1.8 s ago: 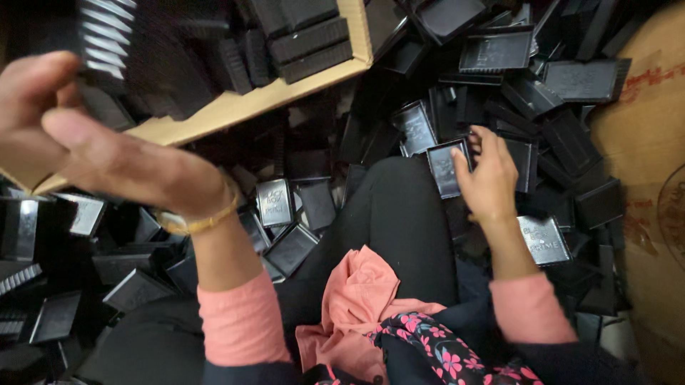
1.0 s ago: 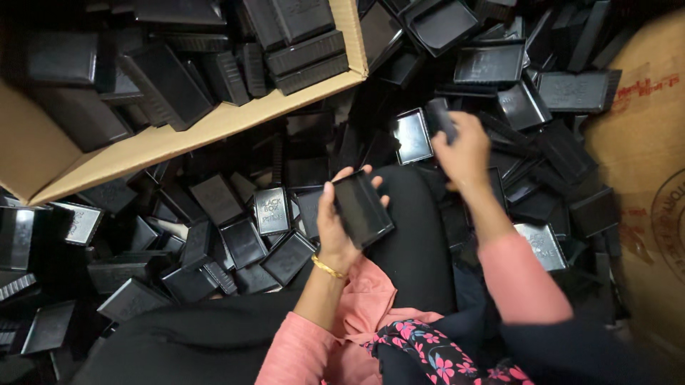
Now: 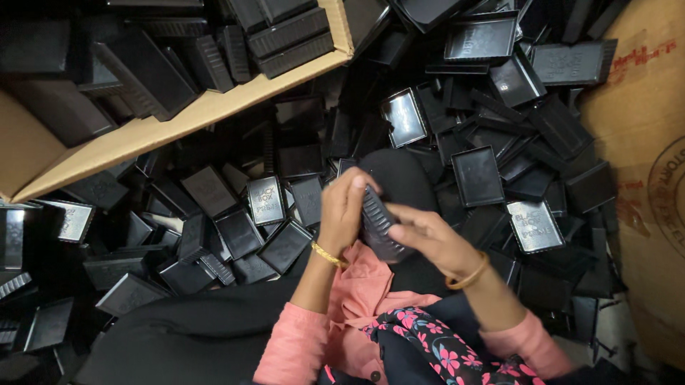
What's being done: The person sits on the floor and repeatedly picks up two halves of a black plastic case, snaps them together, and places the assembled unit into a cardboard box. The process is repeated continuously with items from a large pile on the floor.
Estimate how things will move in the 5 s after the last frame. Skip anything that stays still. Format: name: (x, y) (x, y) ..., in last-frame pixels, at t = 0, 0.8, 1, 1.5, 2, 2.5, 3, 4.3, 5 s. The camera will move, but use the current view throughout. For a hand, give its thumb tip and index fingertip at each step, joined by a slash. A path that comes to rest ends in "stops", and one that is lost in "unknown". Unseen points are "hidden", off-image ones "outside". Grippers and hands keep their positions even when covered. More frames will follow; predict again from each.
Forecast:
black plastic case half: (374, 222) outside outside outside outside hidden hidden hidden hidden
black plastic case half: (382, 221) outside outside outside outside hidden hidden hidden hidden
black plastic case half: hidden hidden (332, 104) (325, 159) (361, 195) (371, 196) (377, 206) (62, 104) (62, 104)
black plastic case half: hidden hidden hidden (456, 62) (421, 187) (383, 193) (383, 201) (62, 100) (62, 100)
black plastic case half: hidden hidden hidden hidden hidden hidden hidden (340, 184) (365, 209)
black plastic case half: hidden hidden hidden hidden hidden hidden hidden (409, 191) (376, 207)
left hand: (357, 176)/(368, 186) (276, 113)/(267, 102) (348, 128)/(334, 104) (305, 166)/(293, 140) (317, 159)/(349, 155) (340, 161)/(369, 154) (338, 164)/(339, 183) (308, 162)/(321, 139) (324, 164)/(362, 166)
right hand: (387, 234)/(374, 204) (461, 144)/(466, 128) (456, 120)/(459, 105) (430, 74)/(437, 71) (419, 217)/(429, 196) (388, 234)/(393, 194) (386, 227)/(391, 200) (407, 221)/(428, 195) (384, 240)/(383, 201)

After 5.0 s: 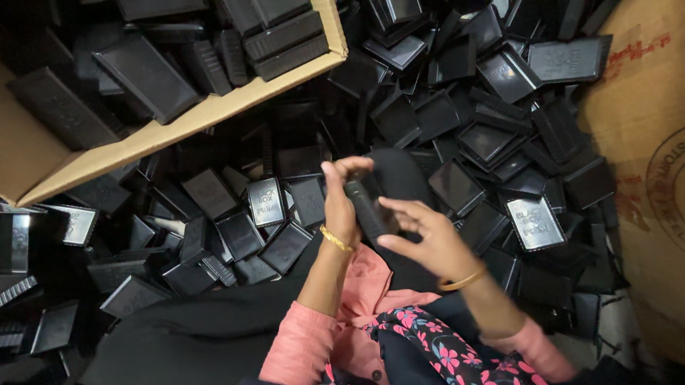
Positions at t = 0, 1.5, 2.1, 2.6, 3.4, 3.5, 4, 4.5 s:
black plastic case half: (365, 209) (105, 40) stops
black plastic case half: (376, 206) (105, 34) stops
black plastic case half: (396, 118) (402, 120) (386, 194) (381, 196) (377, 211) (249, 130) (101, 97) (101, 97)
black plastic case half: hidden (420, 192) (422, 187) (395, 195) (381, 205) (249, 125) (103, 93) (103, 93)
black plastic case half: hidden hidden hidden hidden hidden hidden (435, 178) (409, 215)
black plastic case half: hidden hidden hidden hidden hidden hidden (385, 96) (345, 171)
left hand: (323, 165)/(362, 166) (382, 121)/(388, 101) (398, 222)/(373, 203) (379, 194)/(374, 154) (306, 157)/(313, 169) (187, 141)/(212, 135) (394, 121)/(388, 97) (313, 161)/(324, 128)
right hand: (383, 239)/(382, 200) (432, 222)/(432, 186) (419, 212)/(438, 182) (396, 234)/(412, 193) (409, 229)/(418, 200) (429, 198)/(440, 170) (459, 195)/(468, 168) (423, 240)/(409, 188)

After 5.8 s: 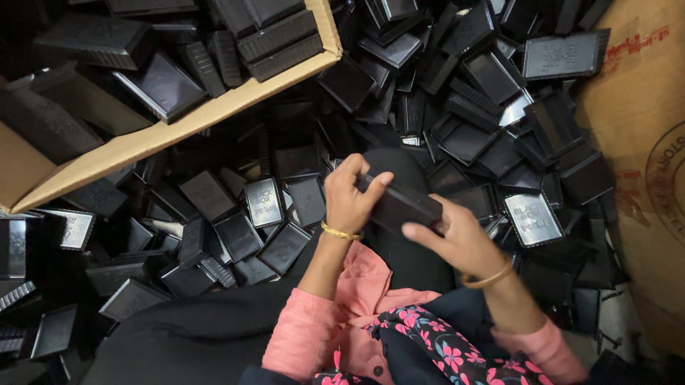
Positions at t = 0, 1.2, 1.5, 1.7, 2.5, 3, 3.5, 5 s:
black plastic case half: hidden (350, 147) (356, 186) (369, 199) (363, 220) hidden hidden hidden
black plastic case half: hidden (416, 203) (414, 189) (387, 199) (367, 213) hidden hidden hidden
black plastic case half: hidden hidden hidden hidden hidden hidden (329, 135) (361, 216)
black plastic case half: hidden hidden hidden hidden hidden (445, 143) (405, 210) (365, 209)
left hand: (389, 174)/(363, 178) (320, 151)/(314, 125) (315, 161)/(345, 144) (348, 169)/(372, 156) (314, 178)/(337, 195) (267, 128)/(282, 121) (323, 130)/(318, 128) (309, 173)/(333, 190)
right hand: (416, 225)/(407, 213) (411, 216)/(427, 173) (413, 221)/(426, 173) (394, 214)/(405, 173) (384, 242)/(398, 227) (441, 152)/(448, 131) (433, 215)/(443, 172) (380, 240)/(393, 218)

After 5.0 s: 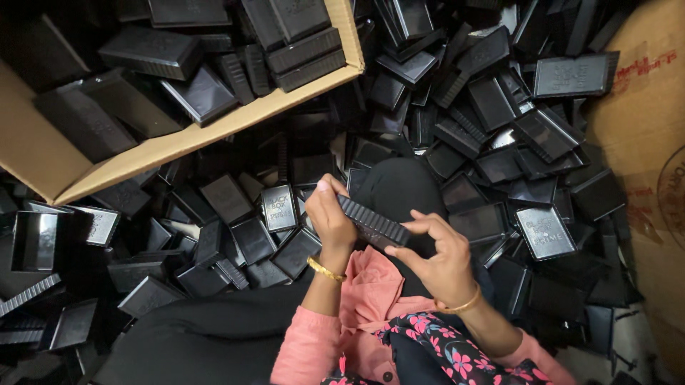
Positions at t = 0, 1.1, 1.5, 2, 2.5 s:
black plastic case half: hidden (321, 200) (353, 206) (358, 209) (342, 225)
black plastic case half: hidden (426, 189) (368, 198) (369, 204) (345, 217)
left hand: (324, 180)/(345, 197) (322, 189)/(313, 169) (330, 175)/(348, 160) (332, 179)/(353, 164) (294, 197)/(319, 207)
right hand: (390, 248)/(404, 227) (422, 229)/(440, 204) (376, 236)/(384, 200) (378, 244)/(383, 209) (364, 250)/(373, 222)

